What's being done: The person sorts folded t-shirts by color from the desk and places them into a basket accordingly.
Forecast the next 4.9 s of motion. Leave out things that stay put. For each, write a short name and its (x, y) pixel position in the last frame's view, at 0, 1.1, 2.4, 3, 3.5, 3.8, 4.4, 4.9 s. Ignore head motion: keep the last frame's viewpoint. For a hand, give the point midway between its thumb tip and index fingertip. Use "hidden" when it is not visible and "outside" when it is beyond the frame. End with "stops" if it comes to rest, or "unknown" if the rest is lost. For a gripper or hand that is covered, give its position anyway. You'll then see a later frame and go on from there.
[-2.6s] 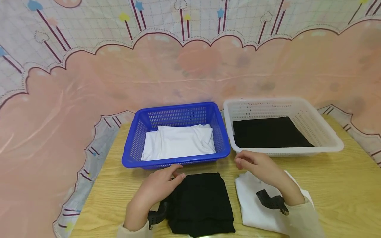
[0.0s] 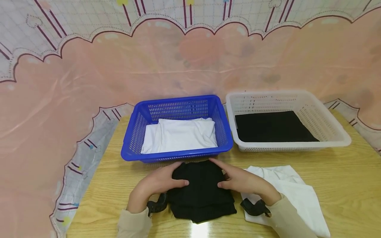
folded black t-shirt: (201, 190) (202, 190) (206, 139) (214, 120) (215, 109) (217, 114) (230, 120) (233, 118)
left hand: (182, 170) (186, 168) (176, 116) (180, 106) (182, 101) (187, 102) (208, 111) (209, 112)
right hand: (209, 170) (210, 175) (229, 137) (239, 115) (238, 108) (234, 113) (240, 116) (244, 114)

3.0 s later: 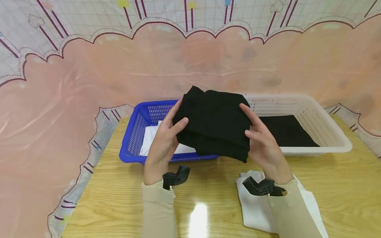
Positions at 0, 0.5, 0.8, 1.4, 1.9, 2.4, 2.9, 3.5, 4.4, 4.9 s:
folded black t-shirt: (214, 123) (215, 112) (217, 117) (230, 123) (233, 121) (244, 120) (251, 121) (253, 121) (257, 124) (258, 124)
left hand: (180, 109) (182, 103) (187, 104) (208, 114) (209, 115) (232, 125) (239, 127) (243, 133) (247, 138) (246, 138)
right hand: (239, 118) (238, 111) (234, 116) (241, 119) (244, 118) (255, 119) (262, 122) (265, 121) (268, 126) (271, 126)

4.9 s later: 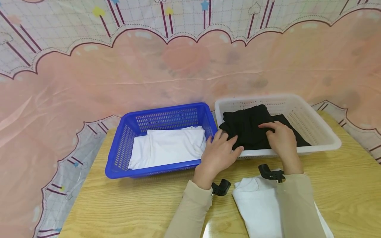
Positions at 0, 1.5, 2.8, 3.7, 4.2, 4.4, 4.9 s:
folded white t-shirt: (268, 208) (268, 208) (268, 208) (268, 208) (268, 208) (262, 211) (245, 205)
left hand: (236, 142) (235, 144) (240, 158) (224, 195) (230, 211) (232, 207) (223, 179)
right hand: (261, 127) (261, 127) (267, 128) (287, 170) (287, 180) (281, 182) (265, 183)

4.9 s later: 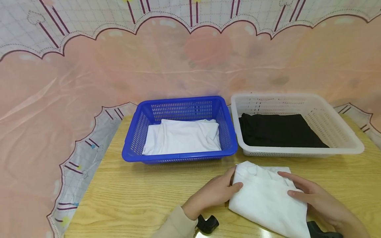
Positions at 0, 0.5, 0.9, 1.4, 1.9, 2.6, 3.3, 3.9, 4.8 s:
folded white t-shirt: (269, 198) (265, 194) (263, 198) (263, 197) (262, 198) (260, 199) (263, 200) (259, 192) (254, 180)
left hand: (237, 174) (236, 172) (234, 174) (236, 175) (235, 176) (234, 171) (238, 188) (234, 174) (227, 162)

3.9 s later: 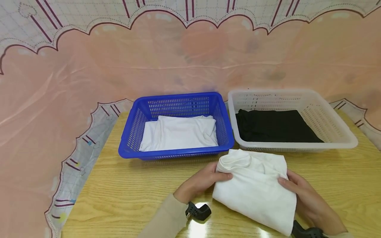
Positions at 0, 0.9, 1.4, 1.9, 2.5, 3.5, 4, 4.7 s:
folded white t-shirt: (255, 187) (250, 174) (245, 164) (236, 151) (225, 134) (204, 127) (197, 124) (187, 121)
left hand: (230, 170) (224, 158) (211, 143) (199, 135) (183, 125) (163, 118) (164, 118) (157, 117)
right hand: (271, 175) (269, 173) (266, 153) (257, 139) (251, 127) (229, 127) (218, 120) (206, 116)

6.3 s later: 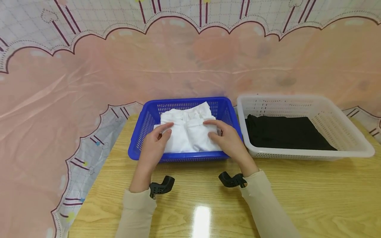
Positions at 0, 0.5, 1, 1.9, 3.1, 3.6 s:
left hand: (168, 126) (169, 128) (172, 130) (170, 130) (176, 137) unknown
right hand: (202, 128) (199, 132) (197, 133) (198, 135) (200, 137) unknown

